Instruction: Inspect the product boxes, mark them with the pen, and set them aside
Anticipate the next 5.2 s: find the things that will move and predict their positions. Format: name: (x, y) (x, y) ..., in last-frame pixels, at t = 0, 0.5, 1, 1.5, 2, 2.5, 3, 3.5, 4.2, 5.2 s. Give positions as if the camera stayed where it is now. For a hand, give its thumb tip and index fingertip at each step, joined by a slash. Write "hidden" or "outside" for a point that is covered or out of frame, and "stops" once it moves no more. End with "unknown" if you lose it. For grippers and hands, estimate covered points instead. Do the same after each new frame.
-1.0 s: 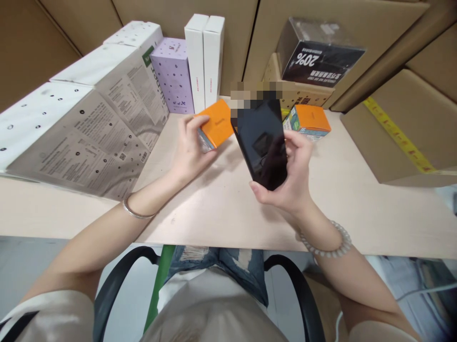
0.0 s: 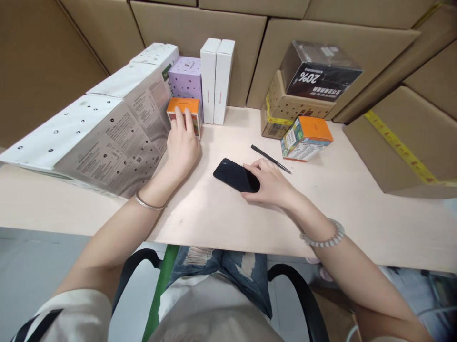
small orange printed box: (306, 138) (306, 138) (280, 141) (246, 146) (267, 149) (254, 145) (252, 148) (245, 151) (223, 156) (250, 168)
black pen: (271, 159) (271, 159) (271, 159) hidden hidden hidden hidden hidden (270, 157) (315, 199)
left hand: (197, 134)/(189, 110) (201, 138)/(191, 114) (219, 147)/(214, 123) (241, 177)/(232, 128) (251, 189)/(263, 156) (242, 182)/(242, 140) (240, 156)/(243, 148) (237, 178)/(230, 135) (206, 151)/(220, 145) (244, 173)/(246, 148)
right hand: (241, 191)/(239, 169) (293, 141)/(346, 119) unknown

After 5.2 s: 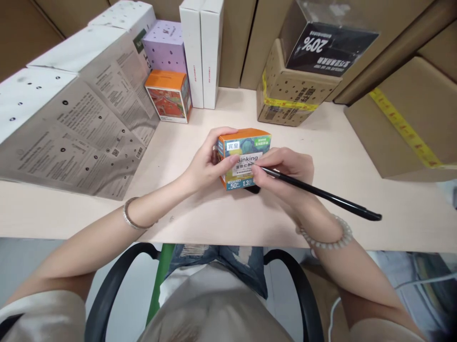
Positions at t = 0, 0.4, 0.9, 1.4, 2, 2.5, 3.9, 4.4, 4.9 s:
black smartphone: (251, 189) (251, 189) (251, 189) (251, 189) (251, 189) (234, 174) (266, 130) (258, 142) (226, 166)
small orange printed box: (243, 159) (242, 159) (241, 157) (223, 144) (213, 132) (205, 124) (211, 130) (213, 116) (150, 40)
black pen: (318, 193) (305, 191) (303, 190) (281, 138) (261, 144) stops
left hand: (237, 164)/(238, 135) (236, 162)/(237, 136) (236, 160)/(235, 134) (215, 145)/(212, 117) (206, 133)/(198, 108) (197, 124)/(187, 103) (208, 129)/(196, 108) (219, 144)/(209, 103) (178, 77)/(141, 21)
right hand: (248, 169)/(257, 174) (247, 168)/(249, 175) (246, 167)/(250, 173) (290, 148)/(285, 140) (269, 154)/(268, 154) (243, 193)/(242, 164) (247, 180)/(279, 120) (251, 180)/(266, 128) (237, 186)/(231, 155)

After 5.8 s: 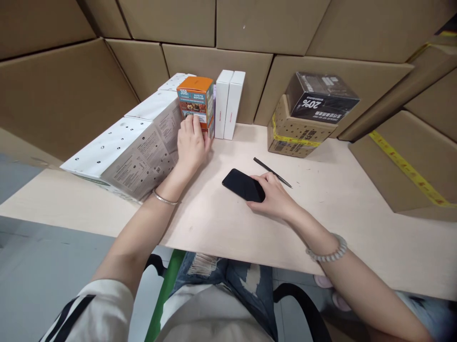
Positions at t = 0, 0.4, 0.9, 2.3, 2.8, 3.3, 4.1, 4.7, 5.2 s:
black smartphone: (243, 186) (263, 205) stops
black snack box marked 20%: (321, 98) (321, 98) (321, 98) (254, 169) (249, 175) (253, 159) (259, 171) (260, 172) (256, 166)
left hand: (207, 136)/(199, 116) (232, 166)/(231, 157) (240, 174)/(241, 161) (237, 181)/(234, 153) (240, 169)/(242, 163) (231, 157)/(236, 154) (244, 191)/(243, 146) (241, 160)/(236, 142) (252, 175)/(232, 141)
right hand: (248, 202)/(246, 179) (257, 175)/(260, 162) (289, 107)/(330, 77) (258, 192)/(265, 166) (275, 179)/(272, 165) (279, 180)/(272, 158) (275, 176)/(263, 178) (278, 168)/(259, 188) (258, 188)/(276, 152)

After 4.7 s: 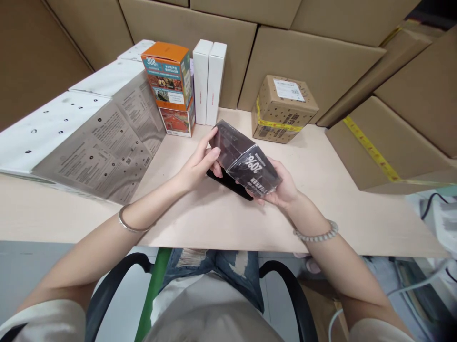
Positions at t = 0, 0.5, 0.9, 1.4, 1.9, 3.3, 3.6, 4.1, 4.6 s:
black pen: hidden hidden hidden hidden hidden (289, 198) (292, 195) (294, 191) (282, 145)
black snack box marked 20%: (245, 160) (240, 153) (241, 154) (252, 166) (231, 146) (235, 161) (236, 163) (235, 161) (226, 157)
left hand: (224, 146)/(219, 127) (236, 163)/(214, 127) (236, 165)/(216, 124) (233, 153)/(219, 137) (214, 138)/(211, 130) (226, 151)/(209, 134) (227, 153)/(210, 134) (227, 154)/(208, 134) (217, 149)/(199, 128)
right hand: (263, 155)/(244, 176) (243, 177)/(261, 138) (246, 174)/(262, 141) (266, 153)/(261, 148) (286, 152)/(262, 145) (248, 170)/(254, 173) (253, 165)/(257, 171) (252, 164)/(257, 171) (282, 164)/(281, 164)

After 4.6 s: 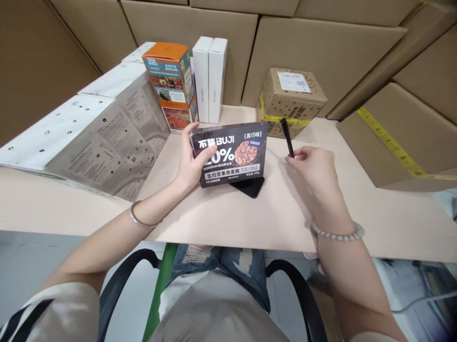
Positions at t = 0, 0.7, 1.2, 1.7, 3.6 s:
black pen: (288, 140) (271, 157) (271, 158) (270, 156) (271, 161)
black snack box marked 20%: (228, 154) (191, 134) (193, 135) (206, 124) (203, 105)
left hand: (218, 145)/(200, 125) (203, 137)/(180, 91) (203, 141)/(192, 92) (214, 146)/(216, 111) unknown
right hand: (288, 160)/(286, 160) (274, 167)/(279, 174) (271, 167)/(278, 174) (277, 167)/(277, 172) (293, 119)/(296, 111)

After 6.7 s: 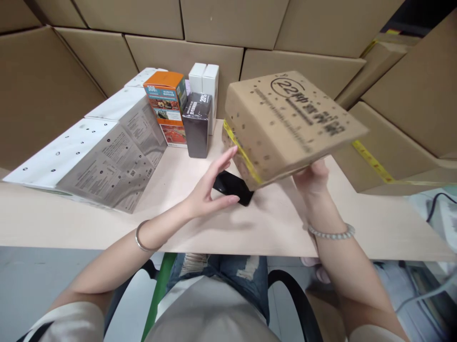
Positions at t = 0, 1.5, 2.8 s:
small cardboard box with yellow tape: (286, 128) (261, 153) (233, 145)
left hand: (235, 204)/(233, 149) (231, 194)/(219, 136) (218, 206)/(207, 142)
right hand: (306, 166)/(296, 144) (296, 132)/(283, 128) (309, 138)/(315, 147)

